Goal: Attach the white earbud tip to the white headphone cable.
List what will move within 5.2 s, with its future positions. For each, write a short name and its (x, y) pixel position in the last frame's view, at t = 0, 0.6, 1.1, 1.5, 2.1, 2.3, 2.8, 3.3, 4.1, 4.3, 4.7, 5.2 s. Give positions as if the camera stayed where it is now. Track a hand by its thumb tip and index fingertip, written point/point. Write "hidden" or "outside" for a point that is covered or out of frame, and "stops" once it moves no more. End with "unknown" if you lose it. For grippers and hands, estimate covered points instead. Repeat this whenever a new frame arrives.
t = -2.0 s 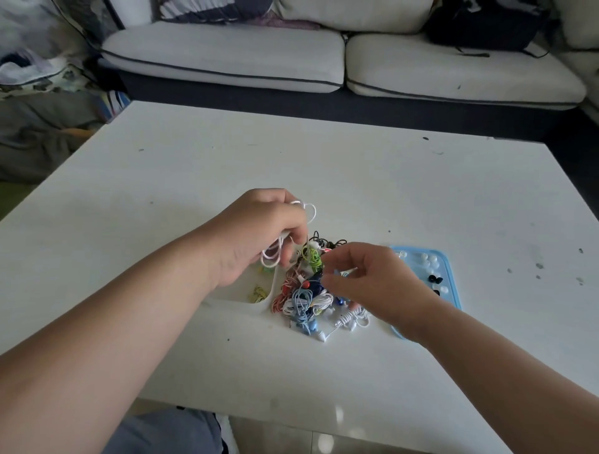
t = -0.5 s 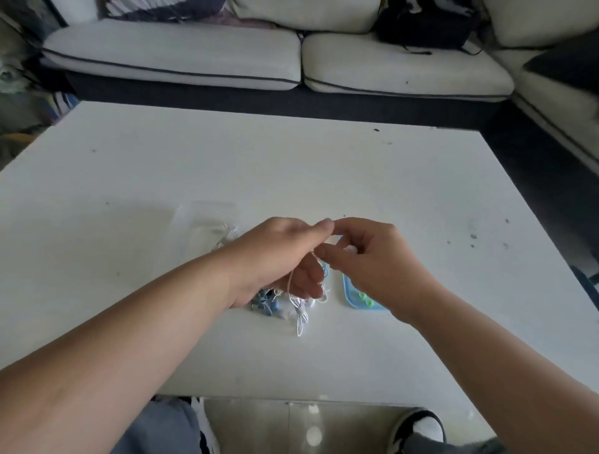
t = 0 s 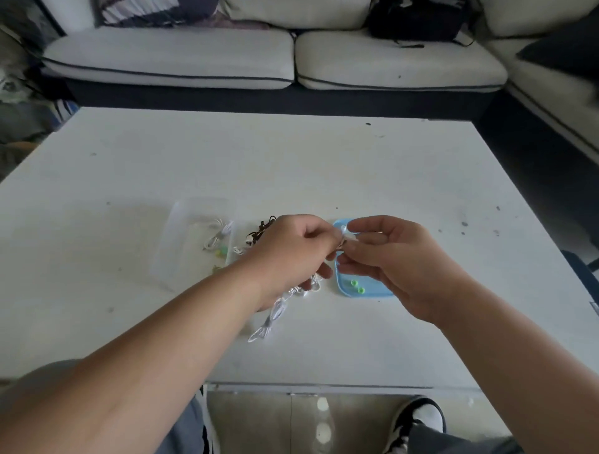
white earphones with bundled cable: (270, 320) (301, 302) (302, 303) (304, 305) (305, 313) (305, 313) (302, 306) (290, 297) (288, 296) (287, 295) (288, 295) (292, 295)
white earbud tip: hidden (388, 277) (388, 277) (388, 277) (374, 265) (370, 262) (359, 252) (329, 222) (334, 220) (334, 223) (332, 218) (341, 216)
left hand: (337, 235)/(347, 246) (349, 224)/(352, 234) (348, 226)/(352, 233) (344, 225)/(346, 232) (359, 246)/(366, 249) (365, 247)/(371, 251) (350, 235)/(353, 232) (320, 225)/(322, 224) (322, 224)/(325, 224) (324, 226)/(327, 226) (322, 222)/(325, 222) (333, 220)/(334, 220)
right hand: (346, 247)/(346, 234) (359, 242)/(357, 234) (357, 239)/(353, 241) (378, 214)/(378, 232) (397, 277)/(392, 284) (397, 281)/(392, 281) (364, 257)/(368, 254) (338, 230)/(334, 225) (343, 226)/(329, 225) (343, 229)/(333, 225) (343, 224)/(329, 227) (349, 221)/(334, 225)

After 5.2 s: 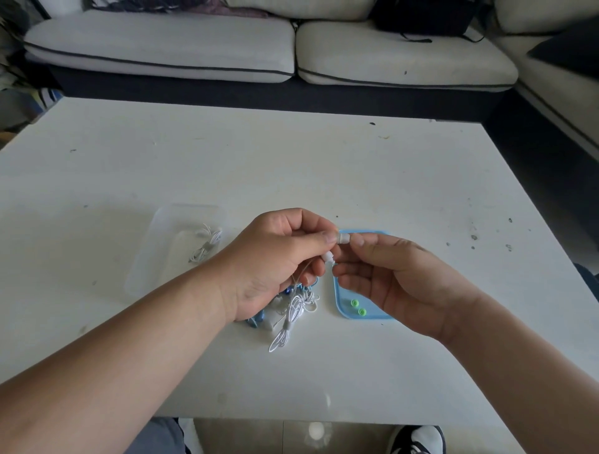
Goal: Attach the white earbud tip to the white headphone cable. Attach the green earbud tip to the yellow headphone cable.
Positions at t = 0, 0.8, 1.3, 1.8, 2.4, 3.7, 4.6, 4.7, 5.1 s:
white earphones with bundled cable: (285, 328) (304, 329) (298, 327) (289, 323) (282, 323) (283, 319) (270, 265) (262, 241) (167, 235)
white earbud tip: (343, 239) (354, 264) hidden hidden hidden hidden hidden hidden hidden
white earbud tip: hidden hidden (371, 274) (325, 232) (312, 220) (313, 213) hidden hidden hidden
left hand: (334, 241)/(336, 240) (358, 246)/(360, 241) (347, 242)/(348, 240) (316, 228)/(319, 218) (306, 227)/(307, 216) (306, 219)/(305, 210) (249, 223)/(257, 214) (259, 227)/(258, 217) (162, 232)/(172, 223)
right hand: (353, 242)/(335, 246) (401, 289)/(398, 295) (380, 278)/(384, 277) (327, 242)/(330, 235) (321, 231)/(315, 227) (326, 221)/(319, 221) (273, 252)/(278, 246) (262, 252)/(261, 243) (248, 242)/(230, 212)

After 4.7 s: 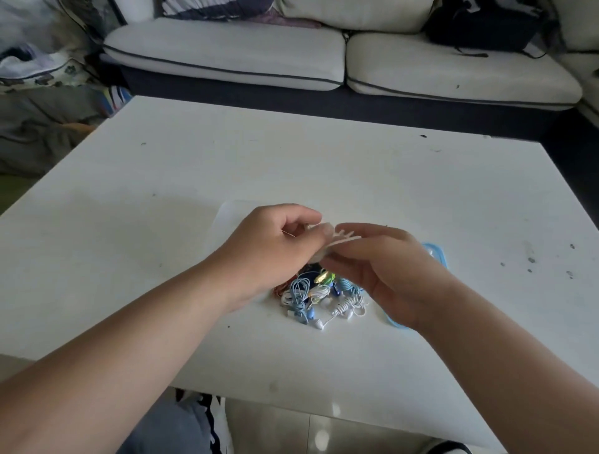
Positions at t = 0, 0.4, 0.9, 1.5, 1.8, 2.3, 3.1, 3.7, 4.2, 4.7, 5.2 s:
white earphones with bundled cable: (332, 242) (234, 227) (242, 246) (253, 269) stops
yellow-green earphones with bundled cable: (328, 278) (334, 274) (340, 270) (348, 264) (354, 221) (336, 187) (319, 188) (358, 244) (370, 341) (362, 327) (340, 322)
left hand: (331, 228)/(327, 219) (230, 224)/(239, 217) (249, 247)/(244, 247) (334, 268)/(329, 260) (342, 218)/(322, 234) (353, 199)/(337, 221) (346, 192)/(341, 208) (390, 278)/(380, 278) (407, 295)/(392, 292) (372, 304)/(395, 312) (369, 289)/(385, 281)
right hand: (329, 252)/(324, 244) (311, 241)/(294, 212) (325, 247)/(306, 233) (365, 302)/(373, 322) (376, 285)/(371, 299) (364, 265)/(371, 240) (351, 258)/(340, 248) (383, 272)/(360, 258) (390, 323)/(378, 304) (381, 338)/(359, 307) (389, 324)/(373, 289)

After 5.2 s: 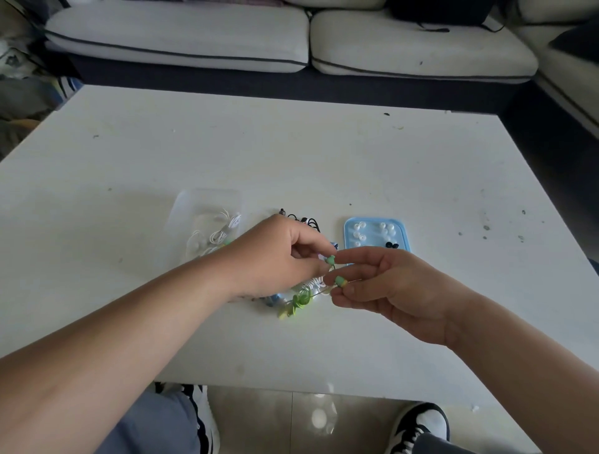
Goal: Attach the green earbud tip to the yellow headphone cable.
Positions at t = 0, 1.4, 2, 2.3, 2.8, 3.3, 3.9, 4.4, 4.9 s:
yellow-green earphones with bundled cable: (299, 300) (345, 288) (351, 299) (327, 296) (320, 278) (320, 278) (324, 272) stops
green earbud tip: (375, 293) (375, 293) (375, 293) (369, 274) (357, 227) (354, 222) (354, 216) (354, 211) (353, 210)
left hand: (325, 266)/(340, 256) (354, 250)/(356, 247) (360, 250)/(364, 252) (356, 250)/(359, 249) (341, 233)/(343, 230) (339, 227)/(340, 224) (341, 220)/(342, 217) (340, 216)/(341, 214) (339, 215)/(340, 212)
right hand: (346, 297)/(331, 266) (356, 269)/(362, 248) (377, 289)/(373, 295) (383, 293)/(379, 301) (364, 234)/(357, 236) (361, 233)/(353, 233) (357, 225)/(351, 229) (362, 222)/(352, 224) (365, 230)/(354, 216)

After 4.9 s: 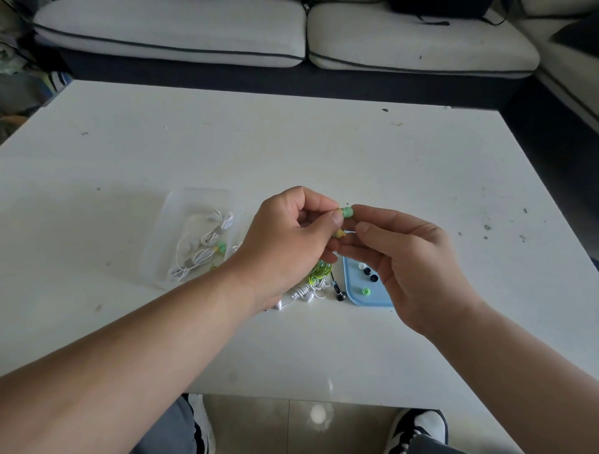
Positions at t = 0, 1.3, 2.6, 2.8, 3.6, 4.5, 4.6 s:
yellow-green earphones with bundled cable: (319, 273) (308, 281) (312, 269) (316, 260) (312, 262) (329, 268) (329, 269)
green earbud tip: (348, 212) (339, 229) (332, 208) (336, 205) (334, 202) (347, 206) (346, 203)
green earbud tip: (365, 291) hidden hidden (340, 221) (337, 216) (346, 225) (347, 221)
left hand: (335, 217)/(335, 214) (329, 226)/(332, 221) (327, 211)/(325, 200) (333, 221)/(330, 195) (330, 218)/(329, 191) (334, 227)/(337, 200) (333, 225)/(336, 198)
right hand: (362, 233)/(349, 218) (350, 250)/(350, 248) (334, 237)/(332, 237) (342, 231)/(339, 231) (345, 229)/(340, 223) (353, 227)/(330, 229) (357, 225)/(334, 223)

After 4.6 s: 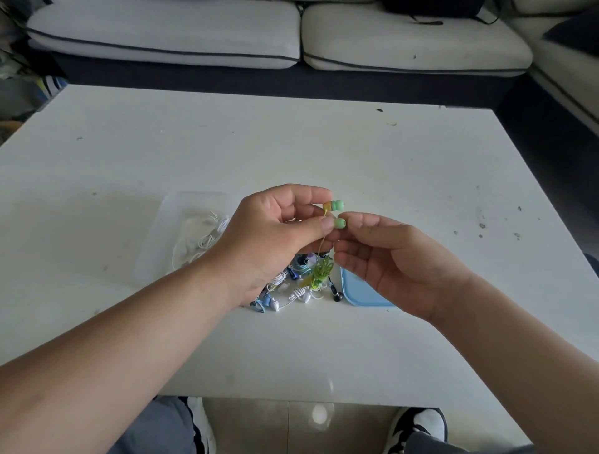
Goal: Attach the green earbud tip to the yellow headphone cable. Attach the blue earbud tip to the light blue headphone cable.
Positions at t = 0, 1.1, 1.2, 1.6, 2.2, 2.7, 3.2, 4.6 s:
yellow-green earphones with bundled cable: (321, 271) (315, 262) (315, 258) (252, 236) (200, 264) (204, 249) stops
light blue earphones with bundled cable: (262, 301) (262, 301) (262, 301) (262, 301) (262, 301) (262, 301) (262, 299) (296, 277)
green earbud tip: (340, 205) (338, 202) (338, 202) (271, 153) (208, 221) hidden hidden hidden
green earbud tip: (341, 223) (340, 220) (340, 219) (276, 174) hidden hidden hidden hidden
left hand: (327, 226)/(330, 199) (328, 223)/(328, 198) (328, 222)/(328, 197) (263, 178)/(257, 150) (186, 227)/(205, 212) (187, 214)/(210, 197) (259, 269)/(267, 251) (316, 244)/(322, 246)
right hand: (351, 226)/(329, 224) (350, 222)/(334, 217) (347, 221)/(330, 218) (297, 199)/(284, 211) (233, 214)/(224, 219) (266, 221)/(258, 221) (299, 270)/(293, 280) (318, 246)/(295, 250)

